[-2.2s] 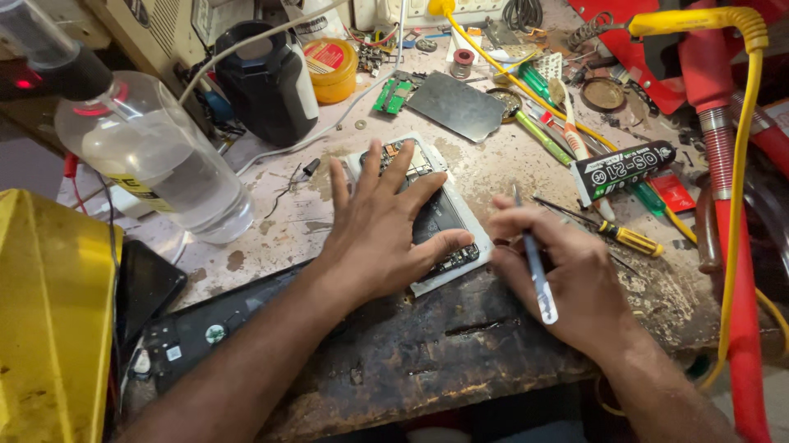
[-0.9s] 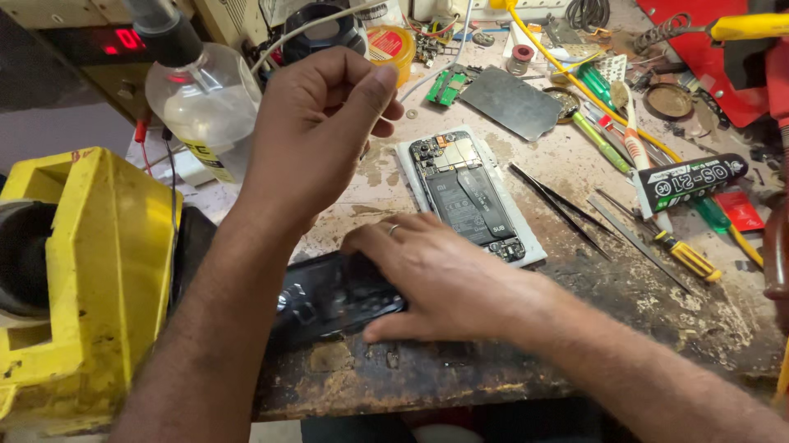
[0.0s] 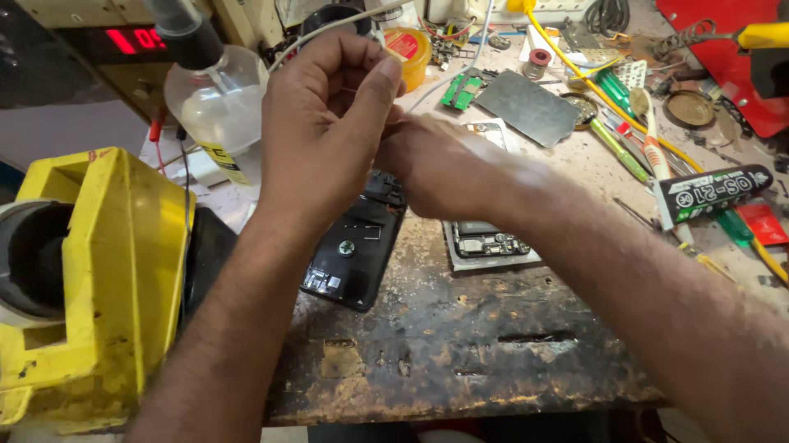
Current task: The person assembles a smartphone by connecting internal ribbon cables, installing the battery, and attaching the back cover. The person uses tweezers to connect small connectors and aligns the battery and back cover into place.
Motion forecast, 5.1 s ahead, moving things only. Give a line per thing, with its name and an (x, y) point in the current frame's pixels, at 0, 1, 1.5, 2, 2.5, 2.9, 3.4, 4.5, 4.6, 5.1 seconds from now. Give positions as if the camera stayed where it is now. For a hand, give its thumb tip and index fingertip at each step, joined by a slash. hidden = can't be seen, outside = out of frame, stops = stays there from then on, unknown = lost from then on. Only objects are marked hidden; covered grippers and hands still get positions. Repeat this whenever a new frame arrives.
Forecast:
black phone back cover: (357, 244) (357, 244) (357, 244) (357, 244) (357, 244) (357, 244) (357, 244) (357, 244) (366, 234) (379, 243)
small round green fingerprint sensor: (346, 249) (453, 175) (491, 150) (550, 155) (542, 161) stops
left hand: (392, 63)/(388, 68) (390, 56)/(389, 64) (411, 76)/(402, 82) (416, 81)/(410, 94) (402, 72)/(400, 80) (404, 78)/(399, 84) (412, 145)/(401, 138) (400, 136)/(389, 136) (399, 108)/(390, 118) (402, 116)/(396, 110)
right hand: (396, 187)/(368, 172) (374, 266)/(374, 265) (493, 166)/(494, 149) (553, 162)/(552, 154) (415, 218)/(411, 205) (361, 264)/(359, 260) (465, 169)/(486, 169) (434, 223)/(439, 218) (365, 301)/(379, 278) (406, 316)/(417, 304)

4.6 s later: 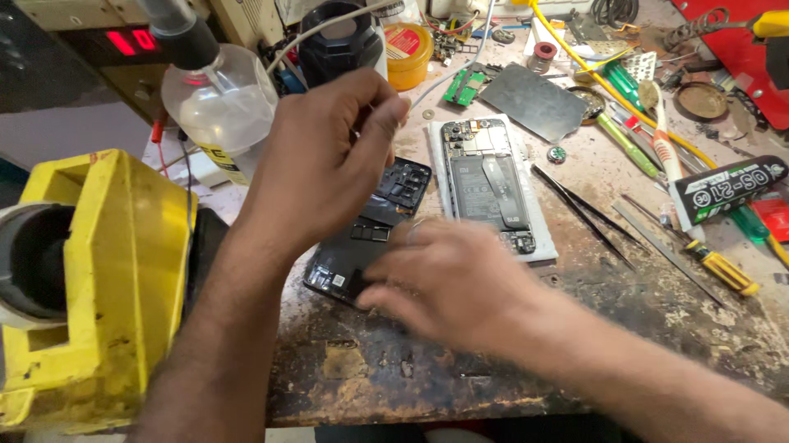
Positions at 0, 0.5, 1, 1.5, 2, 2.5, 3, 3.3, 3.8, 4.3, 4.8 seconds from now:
black phone back cover: (367, 234) (383, 242) (399, 241) (414, 201) (400, 200) (381, 236) (386, 240) (390, 243) (383, 173) stops
small black speaker module: hidden hidden hidden (195, 328) (195, 328) hidden hidden hidden (494, 200) (553, 150) (504, 210)
left hand: (400, 104)/(391, 114) (404, 112)/(397, 106) (382, 200)/(384, 182) (347, 123)/(337, 101) (382, 205)/(410, 174) (271, 317)/(246, 305) (230, 339)/(226, 336) (236, 337)/(239, 265) (466, 166)/(466, 177) (490, 128)/(485, 156) (493, 217)/(490, 210)
right hand: (367, 302)/(382, 278) (409, 318)/(420, 305) (429, 314)/(442, 301) (475, 270)/(484, 260) (468, 273)/(467, 266) (417, 306)/(426, 292) (418, 314)/(427, 303) (422, 311)/(433, 300) (518, 218)/(506, 181) (569, 153)/(557, 156) (533, 218)/(523, 204)

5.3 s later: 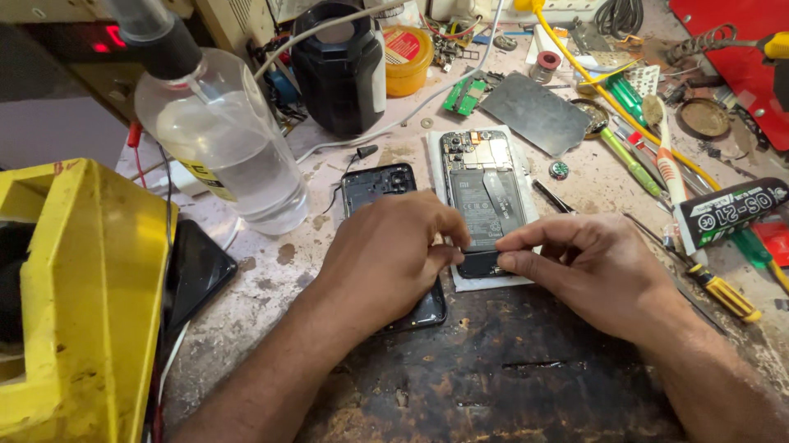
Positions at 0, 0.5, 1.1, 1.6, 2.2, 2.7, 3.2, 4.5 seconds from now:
small black speaker module: (481, 263) (485, 262) (492, 259) (498, 256) (475, 258) (478, 264) (458, 265) (501, 223)
left hand: (459, 256)/(461, 242) (477, 271)/(467, 255) (473, 270)/(467, 261) (472, 271)/(471, 271) (471, 264)/(475, 245) (448, 231)/(468, 214) (445, 237)/(462, 227) (487, 221)/(504, 184)
right hand: (506, 262)/(507, 252) (513, 260)/(504, 250) (521, 264)/(508, 248) (515, 285)/(512, 252) (502, 277)/(496, 255) (487, 272)/(483, 248) (481, 301)/(476, 260) (530, 227)/(514, 208)

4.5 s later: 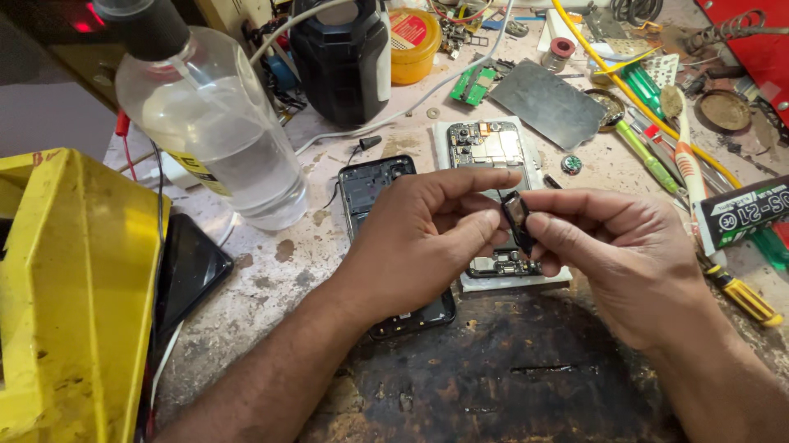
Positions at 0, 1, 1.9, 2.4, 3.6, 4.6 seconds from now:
small black speaker module: (518, 221) (510, 228) (475, 178) (474, 178) (485, 190) (471, 193)
orange and white toothbrush: (688, 160) (688, 160) (688, 160) (687, 145) (513, 193) (658, 136)
left hand: (500, 218)/(518, 178) (505, 223)/(515, 197) (479, 189)/(482, 155) (480, 189)/(493, 151) (495, 207)/(513, 174) (476, 198)/(473, 139)
right hand: (542, 224)/(525, 204) (535, 244)/(524, 202) outside (678, 156)/(699, 144) (526, 243)/(509, 186) (647, 179)/(651, 137)

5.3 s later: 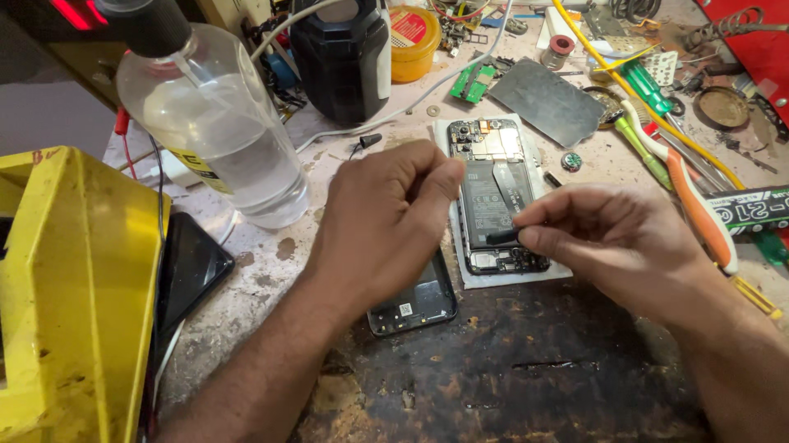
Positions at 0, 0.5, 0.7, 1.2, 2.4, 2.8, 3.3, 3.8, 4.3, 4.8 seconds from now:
small black speaker module: (503, 235) (491, 257) (493, 259) (494, 260) (497, 258) (501, 260) (506, 258) (516, 257) stops
left hand: (455, 168)/(437, 197) (472, 195)/(461, 207) (484, 215)/(461, 220) (485, 265)/(474, 251) (487, 267)/(477, 259) (490, 265)/(488, 256) (488, 264)/(484, 256) (490, 267)/(485, 264) (490, 269)/(482, 271) (499, 275)/(499, 258)
right hand: (538, 242)/(523, 227) (509, 256)/(509, 247) (506, 256)/(510, 250) (511, 261)/(505, 247) (509, 262)/(510, 242) (557, 254)/(550, 237) (542, 281)/(529, 256) (577, 261)/(548, 238) (558, 275)/(534, 253) (581, 256)/(555, 239)

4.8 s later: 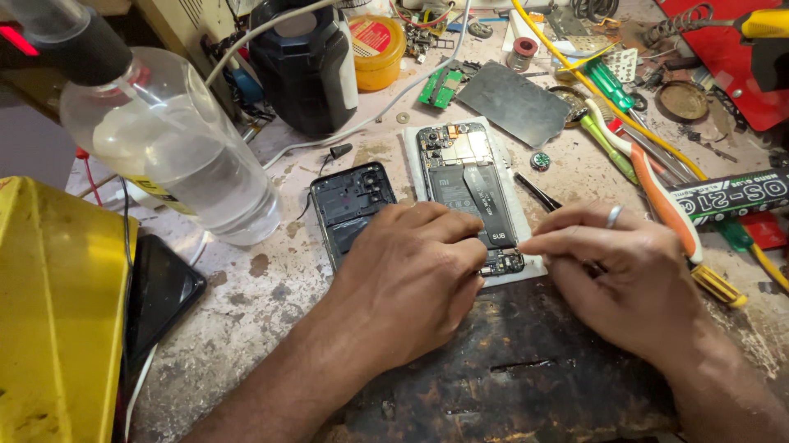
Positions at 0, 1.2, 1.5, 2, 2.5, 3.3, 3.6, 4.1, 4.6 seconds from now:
left hand: (473, 283)/(472, 266) (491, 320)/(489, 257) (489, 322)/(493, 253) (505, 335)/(510, 263) (516, 342)/(510, 258) (515, 340)/(509, 257) (519, 343)/(520, 255) (521, 349)/(520, 259) (516, 352)/(518, 262)
right hand: (555, 259)/(528, 243) (505, 168)/(479, 163) (494, 161)/(477, 163) (504, 162)/(471, 160) (517, 165)/(471, 160) (506, 162)/(466, 153) (489, 175)/(458, 160) stops

